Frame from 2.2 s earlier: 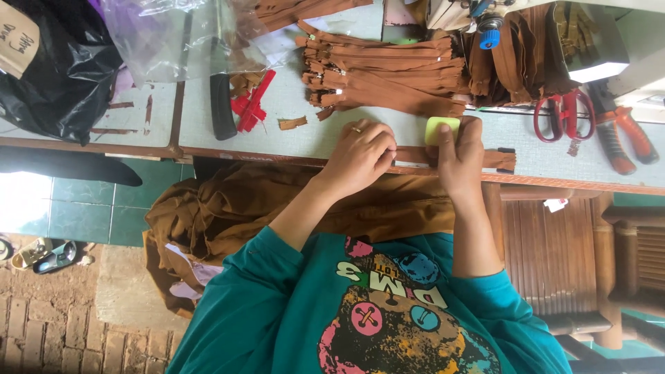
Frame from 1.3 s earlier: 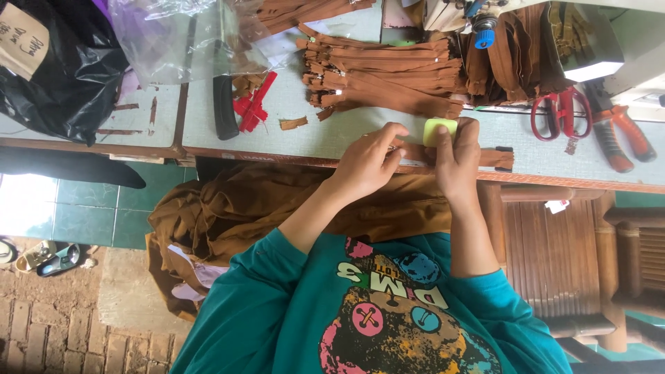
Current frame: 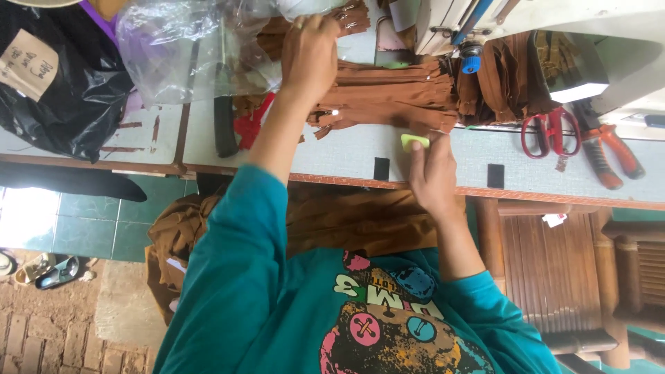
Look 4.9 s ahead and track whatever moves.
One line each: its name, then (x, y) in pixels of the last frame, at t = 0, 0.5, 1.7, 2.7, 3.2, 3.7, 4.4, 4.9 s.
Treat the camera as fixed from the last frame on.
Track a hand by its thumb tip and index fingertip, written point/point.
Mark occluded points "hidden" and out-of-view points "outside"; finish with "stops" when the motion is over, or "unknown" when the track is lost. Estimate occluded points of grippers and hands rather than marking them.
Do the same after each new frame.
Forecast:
yellow-green tailor's chalk: (415, 142) (416, 148) (392, 182) (460, 183) (471, 191) stops
brown zipper: hidden hidden (388, 151) (437, 172) (441, 174) (441, 175) (437, 174) (435, 175)
left hand: (325, 35)/(333, 35) (331, 22)/(337, 28) (387, 123)/(386, 104) (389, 169)/(384, 168) (393, 170)/(386, 170) (393, 171)/(383, 169) (386, 174)/(387, 172) (390, 178)/(388, 163)
right hand: (418, 144)/(425, 144) (418, 154)/(425, 148) (393, 180)/(380, 181) (462, 183)/(486, 163) (476, 192)/(503, 168) (486, 187)/(499, 167) stops

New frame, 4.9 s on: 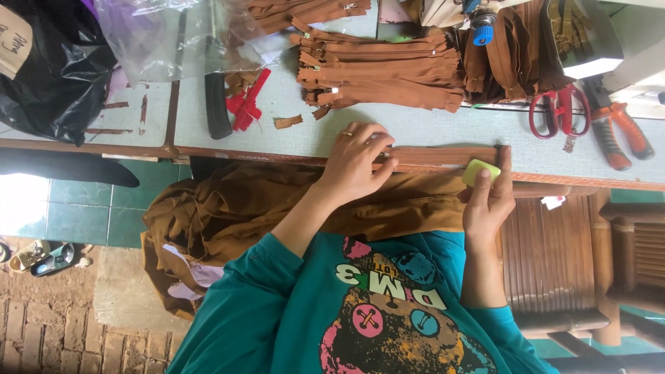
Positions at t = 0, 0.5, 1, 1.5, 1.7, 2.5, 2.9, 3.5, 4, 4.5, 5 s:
yellow-green tailor's chalk: (481, 173) (482, 175) (482, 174) (496, 172) (475, 155) (406, 146) (410, 157) (405, 160) (406, 161) (446, 157) (428, 94)
brown zipper: (441, 156) (442, 155) (442, 153) (442, 154) (442, 155) (441, 151) (443, 152) (444, 152) (445, 152) (423, 154) (385, 90)
left hand: (393, 160)/(391, 144) (385, 158)/(387, 156) (386, 154)/(388, 153) (386, 153)/(387, 152) (387, 153)/(387, 153) (385, 153)/(386, 150) (387, 152)/(388, 150) (388, 152)/(388, 150) (389, 153)/(389, 149) (384, 147)/(389, 146) (337, 74)/(342, 78)
right hand: (491, 171)/(510, 148) (490, 172)/(509, 148) (494, 170)/(509, 145) (503, 171)/(512, 146) (475, 153)/(477, 144) (410, 140)/(410, 128) (414, 151)/(415, 139) (410, 154)/(409, 144) (410, 155)/(410, 144) (447, 152)/(442, 146) (427, 91)/(445, 102)

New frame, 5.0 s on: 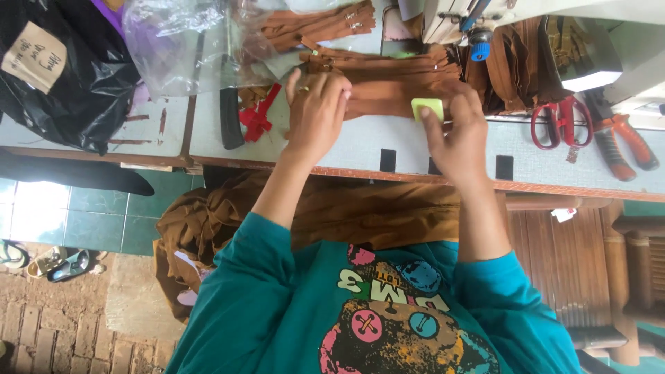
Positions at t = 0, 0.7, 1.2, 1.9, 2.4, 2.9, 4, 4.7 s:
yellow-green tailor's chalk: (427, 109) (438, 140) (430, 134) (444, 136) (417, 177) (459, 173) (473, 193) (479, 190)
brown zipper: hidden hidden hidden outside (417, 134) (439, 161) (444, 167) (445, 165)
left hand: (342, 91)/(346, 95) (333, 39)/(343, 24) (338, 26)/(344, 19) (367, 4)/outside (425, 107)/(420, 95) (398, 159)/(395, 153) (398, 165)/(390, 164) (388, 165)/(392, 163)
right hand: (426, 107)/(443, 117) (440, 143)/(449, 146) (430, 133)/(446, 147) (445, 134)/(443, 131) (418, 174)/(414, 179) (465, 174)/(471, 174) (479, 189)/(508, 164) (485, 187)/(516, 159)

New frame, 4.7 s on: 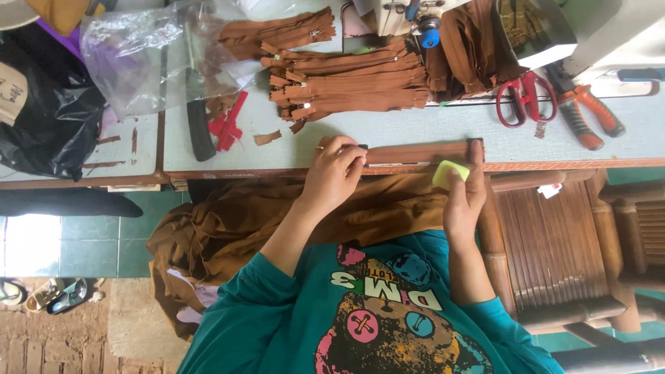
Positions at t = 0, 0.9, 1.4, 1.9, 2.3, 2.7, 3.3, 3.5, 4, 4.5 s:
yellow-green tailor's chalk: (450, 175) (448, 175) (448, 174) (447, 176) (432, 156) (381, 151) (379, 148) (381, 142) (380, 160) (377, 162)
right hand: (456, 171)/(482, 140) (455, 171)/(482, 143) (456, 172)/(482, 144) (453, 170)/(480, 141) (432, 157)/(438, 157) (385, 144)/(387, 132) (381, 139)/(380, 132) (382, 134)/(385, 125) (380, 155)/(387, 144) (380, 155)/(384, 149)

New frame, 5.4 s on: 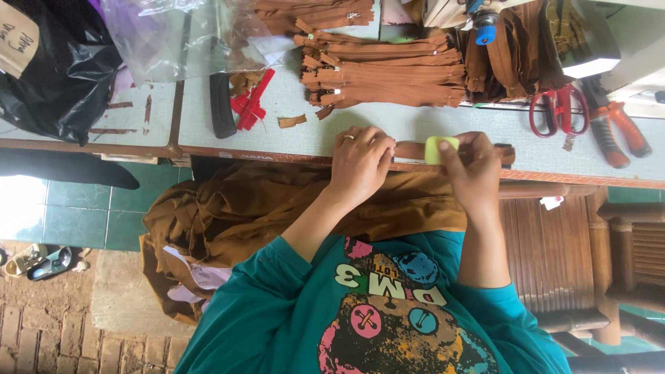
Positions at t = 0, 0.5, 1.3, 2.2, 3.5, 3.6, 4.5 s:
yellow-green tailor's chalk: (441, 151) (426, 144) (456, 117) (449, 116) (455, 137) (458, 139) (499, 164)
brown zipper: (443, 154) (398, 134) (395, 96) stops
brown zipper: hidden hidden hidden outside (432, 142) (435, 143) (451, 157)
left hand: (386, 152)/(390, 149) (355, 123)/(361, 122) (329, 20)/(344, 9) outside (377, 145)/(384, 101) (379, 146)/(388, 104) (398, 151)/(402, 148)
right hand: (444, 143)/(448, 142) (428, 139)/(429, 140) (464, 120)/(469, 124) (449, 120)/(452, 124) (457, 137)/(452, 139) (461, 139)/(456, 142) (501, 168)/(497, 166)

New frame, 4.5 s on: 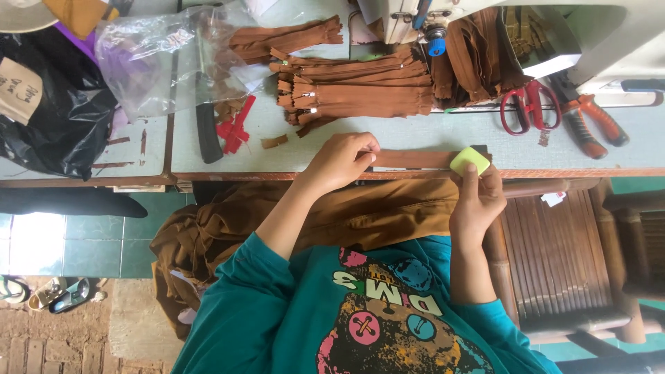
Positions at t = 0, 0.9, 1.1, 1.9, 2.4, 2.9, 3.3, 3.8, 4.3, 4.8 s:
yellow-green tailor's chalk: (470, 162) (461, 169) (463, 170) (460, 170) (460, 168) (387, 147) (382, 152) (388, 146) (384, 161) (383, 167)
left hand: (372, 157)/(376, 154) (371, 160)/(372, 155) (369, 162)/(369, 159) (367, 159)/(368, 157) (367, 159)/(367, 158) stops
right hand: (472, 165)/(468, 163) (471, 168)/(477, 153) (471, 164)/(477, 151) (467, 164)/(482, 145) (468, 165)/(474, 150) (390, 144)/(395, 131) (385, 149)/(389, 135) (391, 145)/(397, 131) (387, 157)/(391, 147) (385, 163)/(388, 152)

